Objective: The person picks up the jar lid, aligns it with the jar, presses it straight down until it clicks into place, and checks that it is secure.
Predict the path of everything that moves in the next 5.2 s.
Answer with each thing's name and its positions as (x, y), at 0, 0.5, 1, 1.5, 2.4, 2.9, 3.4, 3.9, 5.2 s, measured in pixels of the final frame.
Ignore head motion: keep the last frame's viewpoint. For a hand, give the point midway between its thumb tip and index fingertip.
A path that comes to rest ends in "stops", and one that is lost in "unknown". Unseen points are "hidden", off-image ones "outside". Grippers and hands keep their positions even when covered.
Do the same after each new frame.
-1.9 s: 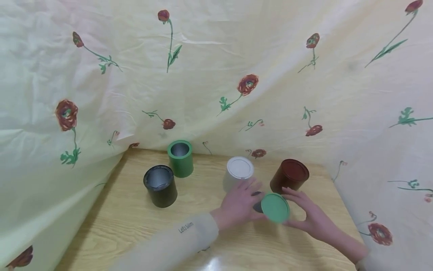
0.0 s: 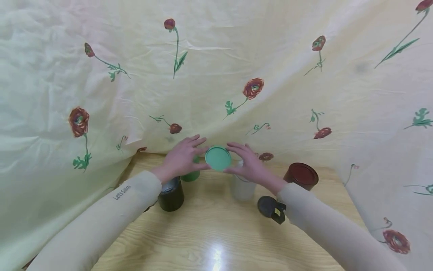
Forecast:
green round lid: (218, 159) (205, 155) (196, 154) (192, 154) (188, 156) stops
left hand: (217, 159) (204, 154) (196, 153) (192, 154) (188, 156) (186, 157) unknown
right hand: (232, 159) (219, 155) (209, 154) (206, 154) (201, 156) stops

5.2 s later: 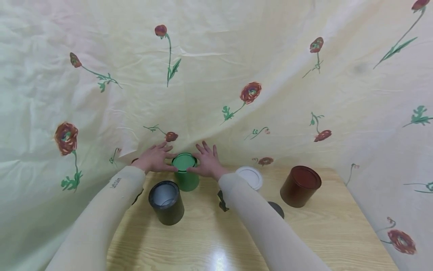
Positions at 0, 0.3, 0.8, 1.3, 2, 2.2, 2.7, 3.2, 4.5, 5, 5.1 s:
right hand: (196, 162) (196, 162) (198, 162) (196, 163) (197, 162) (197, 162) (197, 164) (196, 163) (200, 163) (216, 162) (220, 161)

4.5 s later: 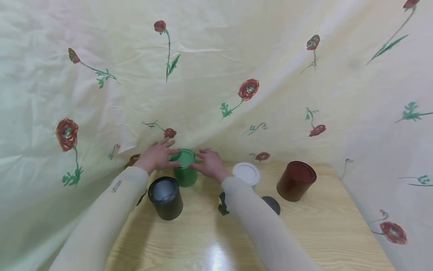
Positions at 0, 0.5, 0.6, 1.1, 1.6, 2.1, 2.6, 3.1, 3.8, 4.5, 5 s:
left hand: (188, 157) (197, 156) (200, 155) (216, 159) (225, 177) (233, 194) (241, 209) (254, 219) (268, 220) (272, 219) (272, 220)
right hand: (199, 159) (215, 157) (219, 156) (242, 158) (262, 169) (275, 187) (285, 206) (289, 216) (288, 216) stops

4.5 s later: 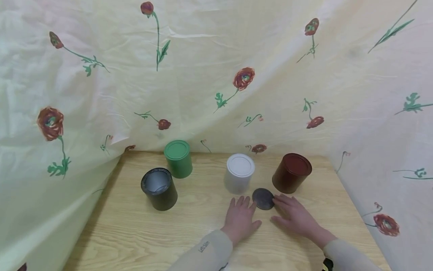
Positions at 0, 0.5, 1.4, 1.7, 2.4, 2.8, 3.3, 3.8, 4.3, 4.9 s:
black round lid: (263, 199) (263, 199) (259, 212) (258, 215) (257, 216) (257, 216) (257, 216) (256, 217) (256, 217) (253, 213)
left hand: (266, 212) (266, 212) (260, 226) (259, 228) (254, 223) (255, 219) (256, 218) (257, 218) (257, 219) (254, 216)
right hand: (280, 209) (280, 210) (276, 225) (276, 228) (279, 223) (278, 220) (273, 217) (271, 219) (269, 219) (268, 215)

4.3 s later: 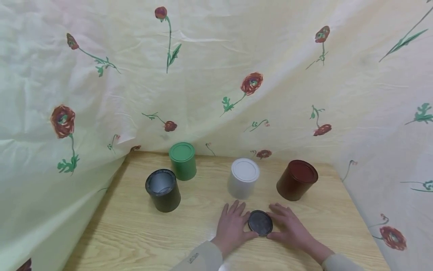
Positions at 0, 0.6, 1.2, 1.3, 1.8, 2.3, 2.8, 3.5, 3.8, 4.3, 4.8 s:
black round lid: (260, 223) (257, 219) (254, 212) (253, 210) (251, 200) (247, 188) (232, 176) (200, 170) (189, 169) (173, 169) (163, 172)
left hand: (261, 225) (258, 221) (254, 213) (253, 211) (251, 201) (247, 189) (232, 178) (200, 172) (189, 171) (172, 172) (161, 174)
right hand: (273, 225) (272, 221) (269, 215) (268, 213) (267, 203) (263, 190) (248, 178) (216, 172) (205, 170) (189, 170) (178, 173)

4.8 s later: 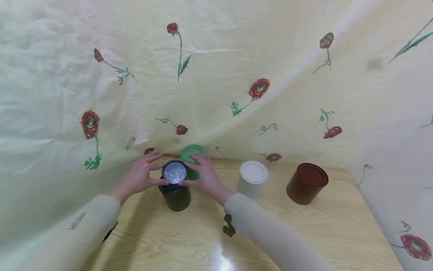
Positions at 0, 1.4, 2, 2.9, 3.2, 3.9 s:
black round lid: (175, 172) (171, 181) stops
left hand: (173, 174) (170, 183) (170, 185) (171, 183) (173, 182) (175, 184)
right hand: (189, 173) (185, 182) stops

